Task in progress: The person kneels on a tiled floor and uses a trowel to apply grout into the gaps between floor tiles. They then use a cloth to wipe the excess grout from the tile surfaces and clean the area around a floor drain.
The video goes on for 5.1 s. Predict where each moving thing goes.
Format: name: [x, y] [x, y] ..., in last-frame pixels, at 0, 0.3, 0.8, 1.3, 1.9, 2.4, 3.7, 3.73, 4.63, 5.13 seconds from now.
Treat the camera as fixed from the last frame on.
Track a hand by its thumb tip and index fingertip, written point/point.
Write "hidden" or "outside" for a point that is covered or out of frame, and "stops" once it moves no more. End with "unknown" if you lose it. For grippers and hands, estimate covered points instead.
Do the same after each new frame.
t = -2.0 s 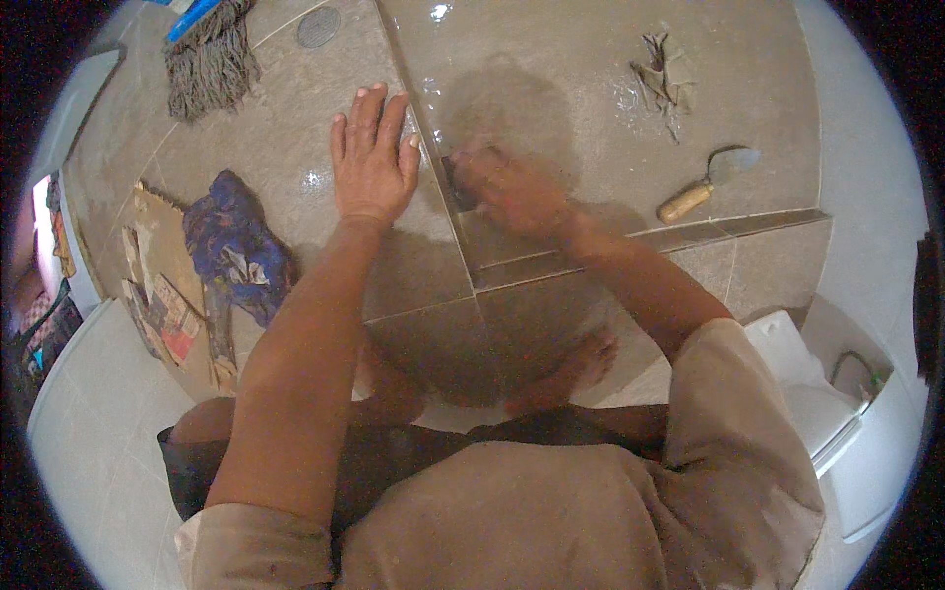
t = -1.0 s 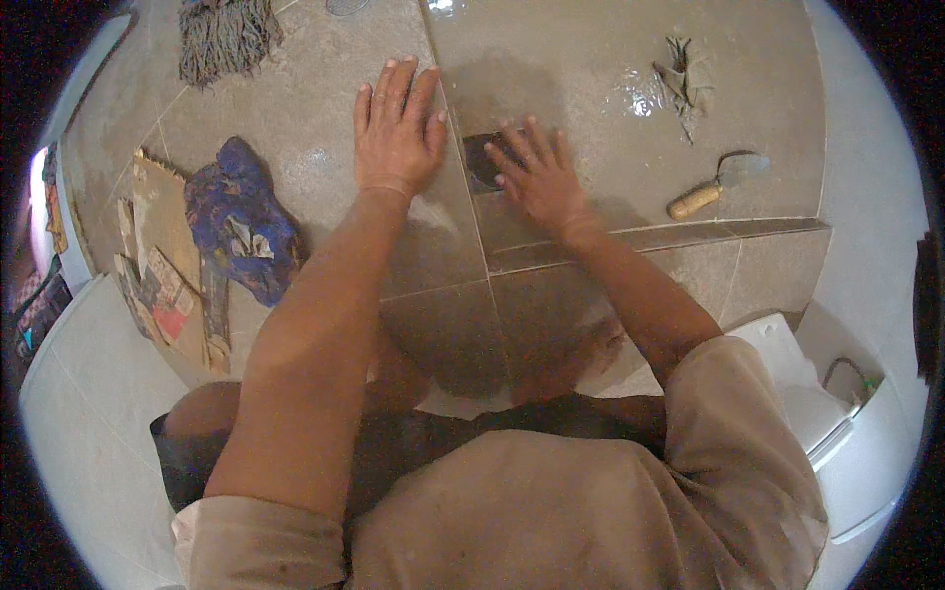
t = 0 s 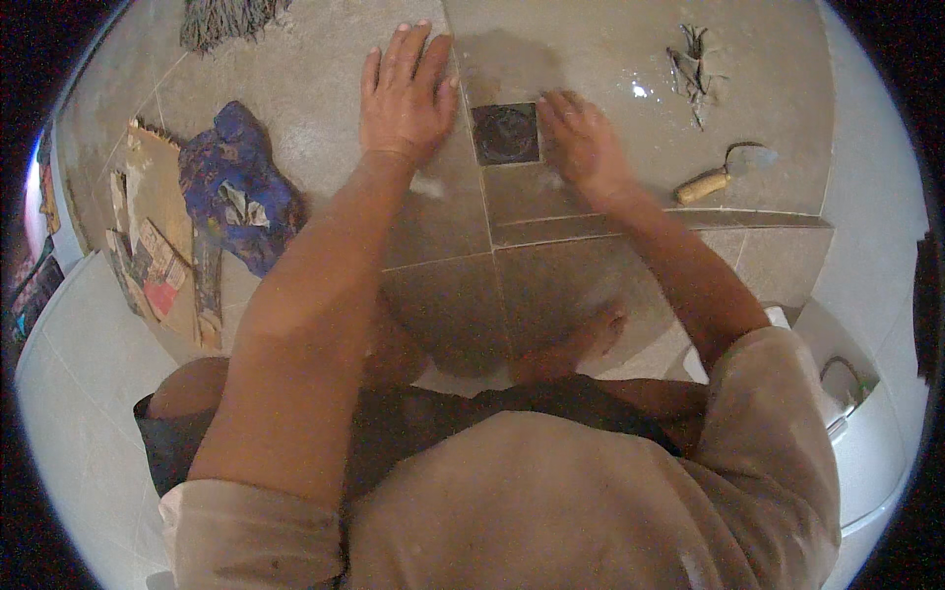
left hand: [452, 79]/[450, 39] [453, 77]/[450, 38] [452, 80]/[448, 39] [449, 83]/[446, 40] [444, 83]/[445, 39] [256, 2]/outside [149, 93]/[150, 96] stops
right hand: [548, 152]/[535, 115] [557, 182]/[536, 144] [491, 114]/[471, 81] [594, 19]/outside [778, 37]/[761, 45] [825, 170]/[827, 159] [841, 198]/[837, 187] [841, 198]/[837, 186] [841, 191]/[837, 180] [838, 189]/[835, 178]

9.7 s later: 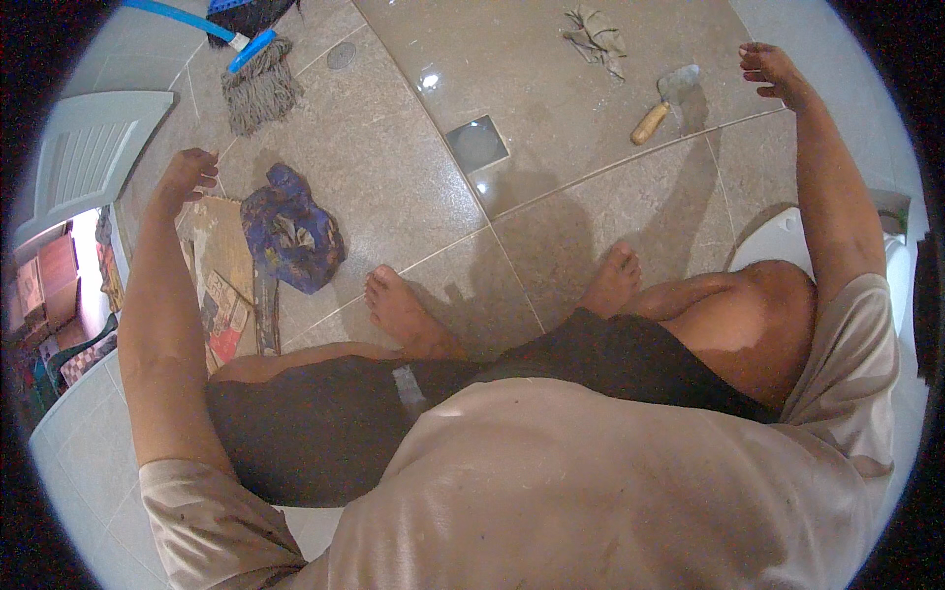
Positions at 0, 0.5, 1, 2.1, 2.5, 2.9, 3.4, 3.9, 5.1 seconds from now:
wooden-handled metal trowel: [664, 100] [664, 100] [664, 100] [664, 100] [664, 100] [664, 100] [676, 103] [627, 68] [493, 118]
left hand: [215, 154]/[214, 162] [214, 155]/[213, 163] [218, 154]/[216, 162] [220, 161]/[215, 167] [218, 154]/[215, 162] [230, 150]/[228, 159] [234, 172]/[231, 181] [247, 170]/[242, 172] [524, 180]/[503, 153]
right hand: [735, 47]/[737, 49] [735, 47]/[737, 48] [735, 49]/[737, 49] [735, 52]/[739, 61] [733, 54]/[735, 53] [699, 87]/[704, 87] [657, 113]/[670, 118] [611, 91]/[621, 94] [480, 138]/[473, 129]

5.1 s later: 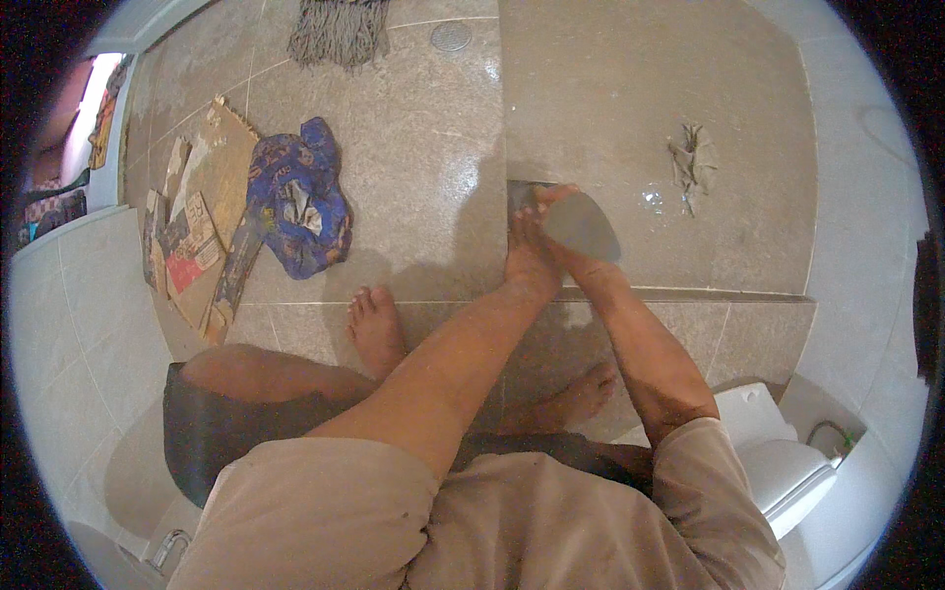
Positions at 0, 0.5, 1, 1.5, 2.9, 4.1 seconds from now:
wooden-handled metal trowel: [576, 220] [580, 216] [589, 210] [608, 204] [634, 203] [652, 200]
left hand: [551, 257]/[544, 220] [544, 263]/[535, 224] [543, 272]/[537, 230] [544, 263]/[532, 227] [547, 237]/[540, 200] [513, 204]/[507, 195]
right hand: [539, 210]/[537, 195] [539, 207]/[542, 199] [547, 202]/[548, 189] [565, 191]/[572, 180] [594, 200]/[604, 200] [625, 211]/[638, 219]

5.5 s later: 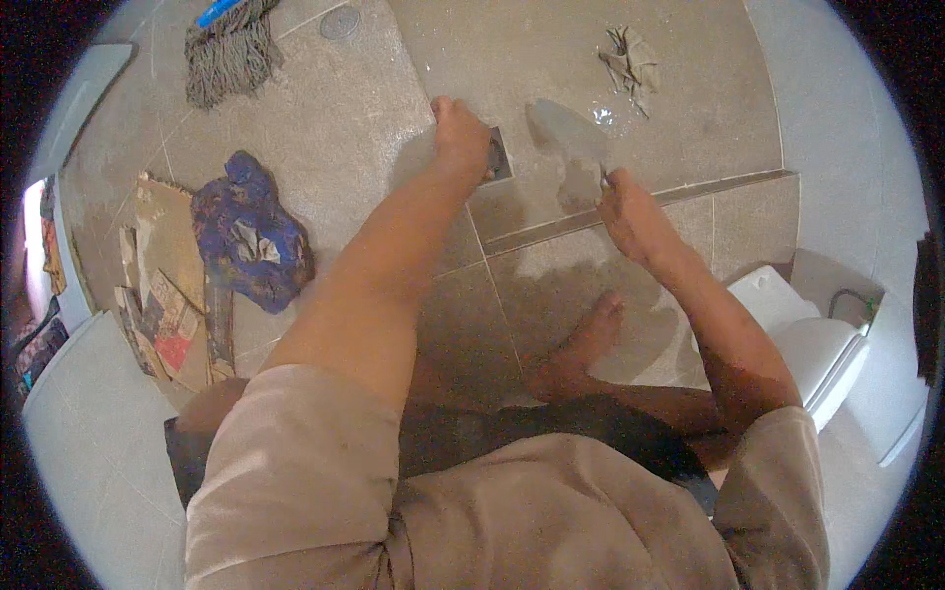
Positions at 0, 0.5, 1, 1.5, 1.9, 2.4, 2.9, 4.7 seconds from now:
wooden-handled metal trowel: [591, 156] [577, 211] [608, 146] [558, 190] [538, 193] [532, 186] [527, 181] [557, 160]
left hand: [478, 169]/[463, 137] [478, 129]/[474, 124] [552, 217]/[551, 209] [517, 194]/[526, 194] [507, 188]/[519, 192] [515, 187]/[527, 190] [509, 178]/[528, 188] [527, 209]/[500, 174]
right hand: [601, 203]/[611, 186] [599, 252]/[602, 231] [611, 187]/[624, 173] [590, 220]/[588, 199] [571, 225]/[573, 208] [565, 212]/[568, 199] [561, 202]/[563, 196] [566, 201]/[575, 196]

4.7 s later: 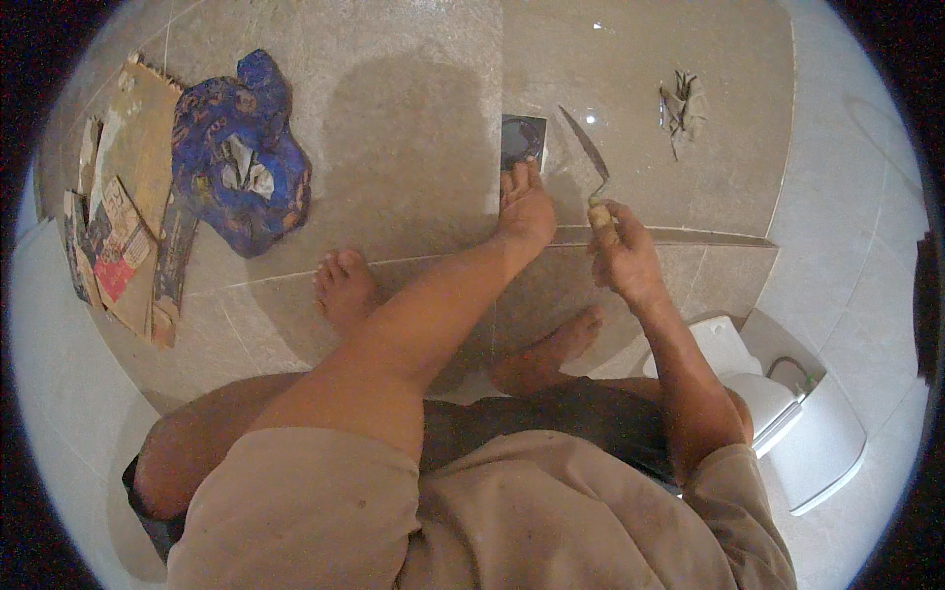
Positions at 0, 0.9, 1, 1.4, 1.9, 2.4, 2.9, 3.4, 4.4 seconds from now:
wooden-handled metal trowel: [598, 174] [565, 168] [565, 166] [567, 164] [569, 152] [564, 124] [565, 159] [572, 139] [688, 209]
left hand: [540, 205]/[523, 162] [561, 177]/[499, 130] [561, 176]/[498, 129] [558, 172]/[497, 127] [550, 182]/[500, 137] [537, 177]/[492, 134] [542, 175]/[494, 134] [535, 176]/[489, 136] [514, 147]/[519, 114]
right hand: [597, 218]/[600, 212] [582, 218]/[584, 193] [584, 218]/[584, 192] [583, 213]/[585, 192] [588, 201]/[586, 184] [591, 164]/[597, 171] [581, 209]/[583, 190] [587, 175]/[590, 177] [689, 230]/[694, 219]

